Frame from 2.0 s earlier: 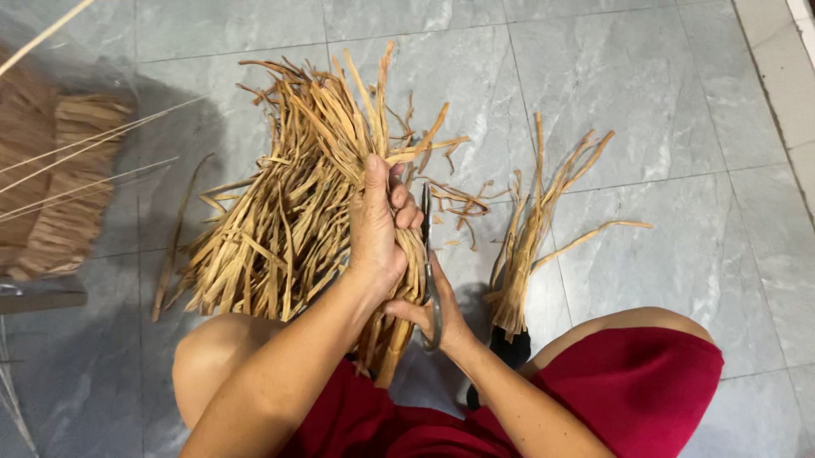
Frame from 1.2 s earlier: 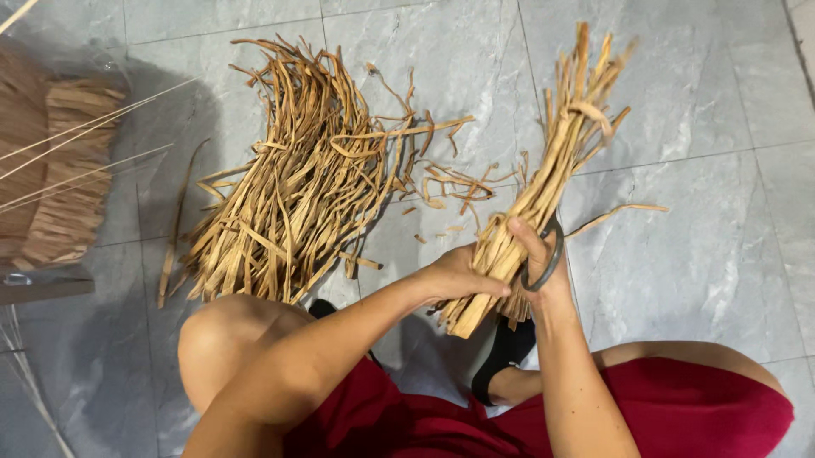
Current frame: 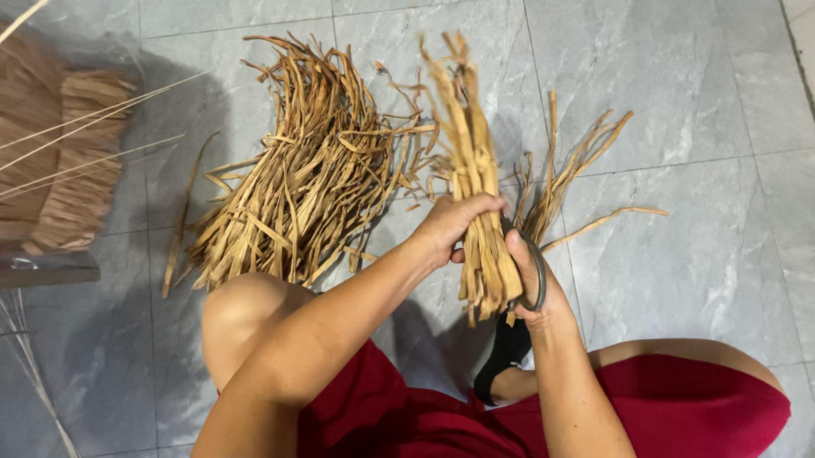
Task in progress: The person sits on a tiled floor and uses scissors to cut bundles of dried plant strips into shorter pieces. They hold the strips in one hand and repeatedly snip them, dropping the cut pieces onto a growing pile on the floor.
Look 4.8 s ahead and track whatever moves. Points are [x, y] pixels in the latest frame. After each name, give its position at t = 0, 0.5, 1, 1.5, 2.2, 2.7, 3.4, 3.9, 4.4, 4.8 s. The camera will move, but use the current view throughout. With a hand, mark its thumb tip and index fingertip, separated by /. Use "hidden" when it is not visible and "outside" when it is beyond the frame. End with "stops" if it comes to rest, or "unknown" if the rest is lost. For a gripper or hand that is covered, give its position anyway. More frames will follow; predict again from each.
black metal scissors: [525, 254] [512, 261] [466, 242] [466, 241] [466, 247] [467, 249] [521, 222] [481, 251] [608, 242] [541, 278]
thick bundle of dried strips: [479, 197] [344, 131] [332, 138] [330, 146] [324, 138] [335, 147] [388, 145] [441, 179] [617, 189] [532, 227]
left hand: [494, 200]/[494, 211] [370, 112]/[379, 116] [369, 123]/[383, 127] [366, 124]/[379, 128] [334, 108]/[351, 110] [362, 122]/[373, 127] [426, 158]/[428, 162] [473, 213]/[484, 220] [405, 151]/[415, 144] [250, 159]/[256, 160]
right hand: [513, 235]/[474, 234] [473, 277]/[503, 220] [438, 265]/[473, 218] [440, 256]/[472, 217] [437, 263]/[462, 223] [432, 267]/[460, 225] [505, 227]/[507, 197] [459, 261]/[483, 215] [579, 241]/[617, 226] [528, 267]/[549, 261]

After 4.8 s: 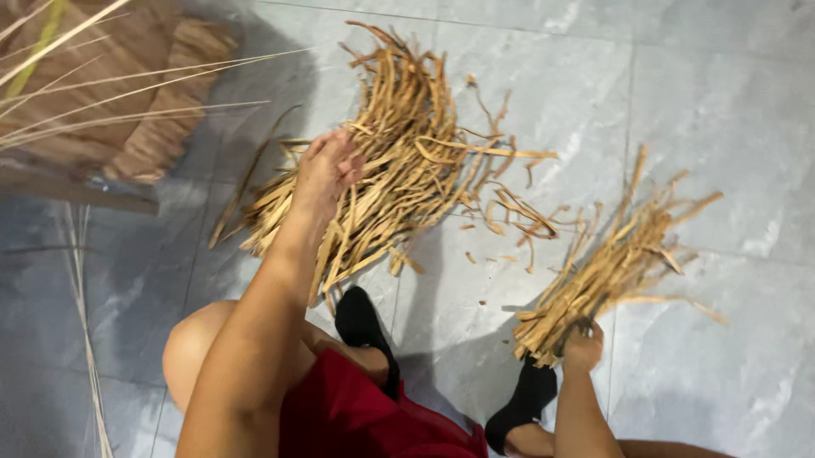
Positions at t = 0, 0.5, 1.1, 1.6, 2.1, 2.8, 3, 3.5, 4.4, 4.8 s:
black metal scissors: [583, 328] [644, 310] [653, 251] [671, 242] [637, 256] [619, 275] [663, 284] [561, 255] [546, 263] [556, 247]
thick bundle of dried strips: [599, 277] [622, 318] stops
slim bundle of long dried strips: hidden hidden [333, 215] [324, 196] [350, 176] [467, 168] [453, 149] [489, 156] [519, 173] [505, 183]
left hand: [341, 134]/[344, 136] [337, 211]/[309, 211] [355, 221]/[337, 210] [346, 184]/[347, 182] [354, 114]/[358, 119] [470, 134]/[477, 134] [451, 112]/[459, 110] [515, 170]/[525, 140] [537, 195]/[548, 175] [527, 174]/[535, 167]
right hand: [573, 313]/[597, 313] [628, 291]/[662, 304] [625, 261]/[655, 234] [652, 255]/[659, 226] [621, 269]/[625, 232] [633, 279]/[652, 225] [616, 285]/[677, 254] [524, 270]/[558, 227] [510, 266]/[552, 233] [523, 257]/[562, 228]

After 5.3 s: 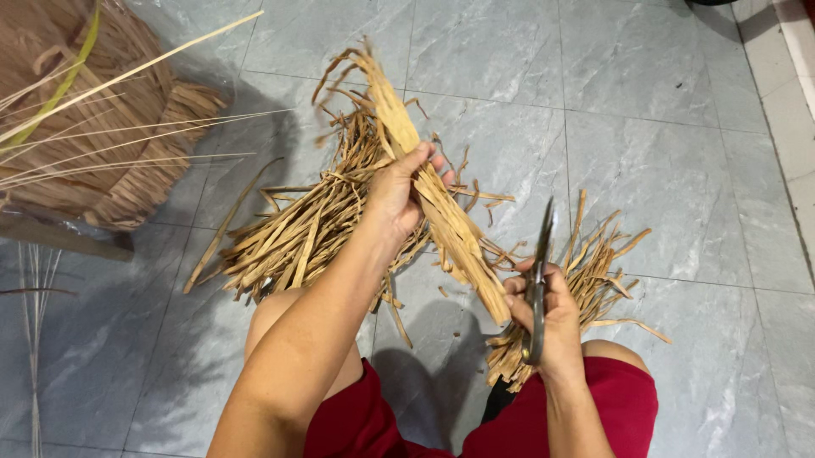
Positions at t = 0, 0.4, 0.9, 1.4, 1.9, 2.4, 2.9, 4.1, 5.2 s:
black metal scissors: [537, 277] [565, 278] [571, 275] [549, 269] [505, 283] [547, 265] hidden [470, 314] [528, 291]
slim bundle of long dried strips: [427, 188] [429, 173] [429, 163] [459, 178] [462, 190] [495, 193] [475, 217] [433, 240] [484, 223]
left hand: [425, 146]/[430, 150] [434, 146]/[430, 143] [446, 153]/[449, 150] [477, 179]/[479, 170] [477, 178]/[482, 180] [519, 197]/[513, 197] [498, 206]/[494, 209] [437, 168]/[439, 183] [495, 239]/[492, 224]
right hand: [506, 297]/[520, 269] [543, 275]/[551, 263] [535, 274]/[553, 260] [515, 271]/[535, 258] [474, 295]/[490, 272] [518, 280]/[526, 257] [402, 436]/[379, 415] [440, 321]/[453, 301] [497, 311]/[523, 273]

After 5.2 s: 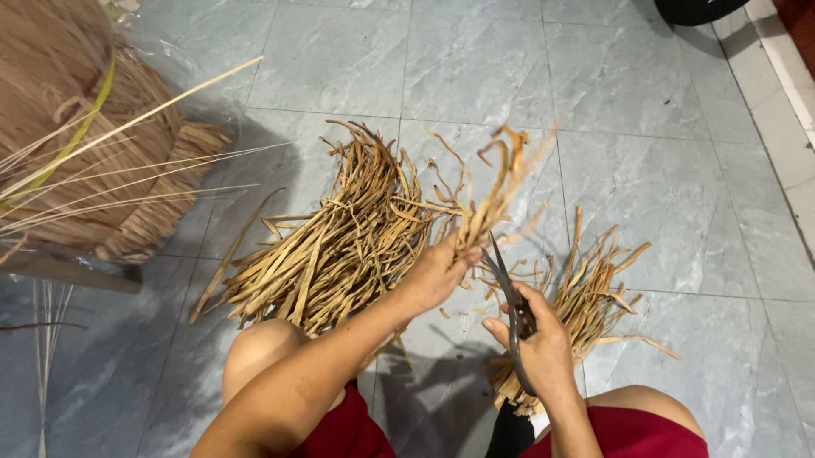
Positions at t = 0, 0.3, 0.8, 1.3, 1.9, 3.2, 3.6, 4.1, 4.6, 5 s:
black metal scissors: [514, 303] [518, 310] [521, 307] [520, 313] [556, 302] [564, 309] [558, 307] [572, 307] [548, 305] [577, 307]
slim bundle of long dried strips: [469, 239] [475, 246] [465, 243] [458, 240] [458, 244] [447, 255] [448, 259] [442, 260] [423, 272] [431, 256]
left hand: [479, 253]/[477, 239] [485, 265]/[480, 250] [478, 257]/[470, 263] [475, 252]/[472, 244] [469, 255]/[472, 247] [464, 267]/[456, 251] [459, 273]/[457, 251] [448, 276]/[456, 248] [447, 283]/[453, 261] [444, 265]/[435, 255]
right hand: [485, 324]/[509, 286] [488, 320]/[505, 287] [494, 323]/[516, 288] [492, 323]/[506, 298] [524, 313]/[539, 286] [532, 318]/[548, 292] [528, 322]/[547, 289] [539, 316]/[554, 285] [520, 314]/[531, 288] [542, 311]/[563, 286]

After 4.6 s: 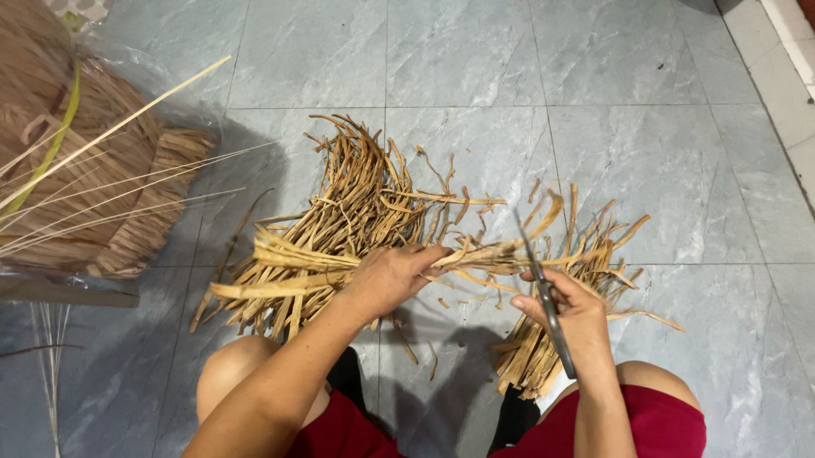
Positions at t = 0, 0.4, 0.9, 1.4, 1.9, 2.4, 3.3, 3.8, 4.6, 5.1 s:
black metal scissors: [544, 290] [573, 291] [571, 284] [544, 276] [575, 253] [523, 242] [463, 257] [444, 262] [482, 258] [518, 258]
slim bundle of long dried strips: [414, 265] [420, 248] [408, 251] [383, 225] [378, 235] [350, 231] [328, 232] [340, 234] [467, 266] [498, 263]
left hand: [439, 275]/[444, 251] [434, 257]/[424, 247] [428, 261]/[431, 251] [392, 234]/[395, 243] [379, 249]/[383, 257] [347, 243]/[368, 249] [306, 233]/[348, 238] [315, 191]/[355, 200] [399, 190]/[417, 202] [435, 235]/[437, 208]
right hand: [515, 301]/[526, 273] [537, 297]/[558, 270] [545, 290]/[550, 272] [534, 286]/[522, 262] [572, 253]/[553, 243] [527, 239]/[504, 233] [467, 263]/[444, 264] [426, 283]/[426, 253] [457, 277]/[450, 253] [493, 285]/[478, 261]

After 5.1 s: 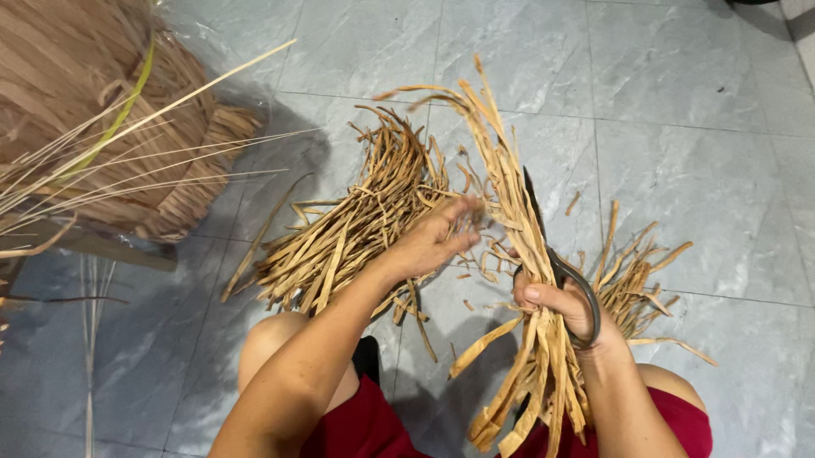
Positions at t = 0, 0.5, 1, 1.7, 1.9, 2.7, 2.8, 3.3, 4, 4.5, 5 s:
black metal scissors: [555, 265] [602, 261] [524, 265] [524, 262] [523, 262] [498, 278] [497, 278] [503, 278] [554, 251] [545, 234] [547, 234]
slim bundle of long dried strips: [535, 267] [581, 267] [505, 265] [509, 262] [510, 243] [483, 253] [482, 253] [484, 249] [433, 214] [466, 249] [448, 237]
single dried plant strip: hidden [375, 194] [440, 203] [463, 216] [469, 215] hidden hidden hidden hidden hidden hidden
left hand: [471, 234]/[475, 208] [376, 168]/[386, 178] [440, 198]/[456, 208] [475, 234]/[488, 238] [483, 234]/[495, 235] [504, 241]/[493, 231] [501, 239]/[492, 235] [499, 237]/[500, 241] [418, 190]/[454, 221] [447, 235]/[474, 281] [437, 215]/[464, 253]
right hand: [528, 289]/[513, 264] [567, 268]/[563, 243] [487, 268]/[495, 244] [490, 256]/[513, 233] [488, 260]/[515, 236] [466, 284]/[493, 245] [467, 285]/[490, 242] [473, 289]/[507, 245] [554, 263]/[536, 231] [556, 244]/[526, 213] [551, 235]/[529, 218]

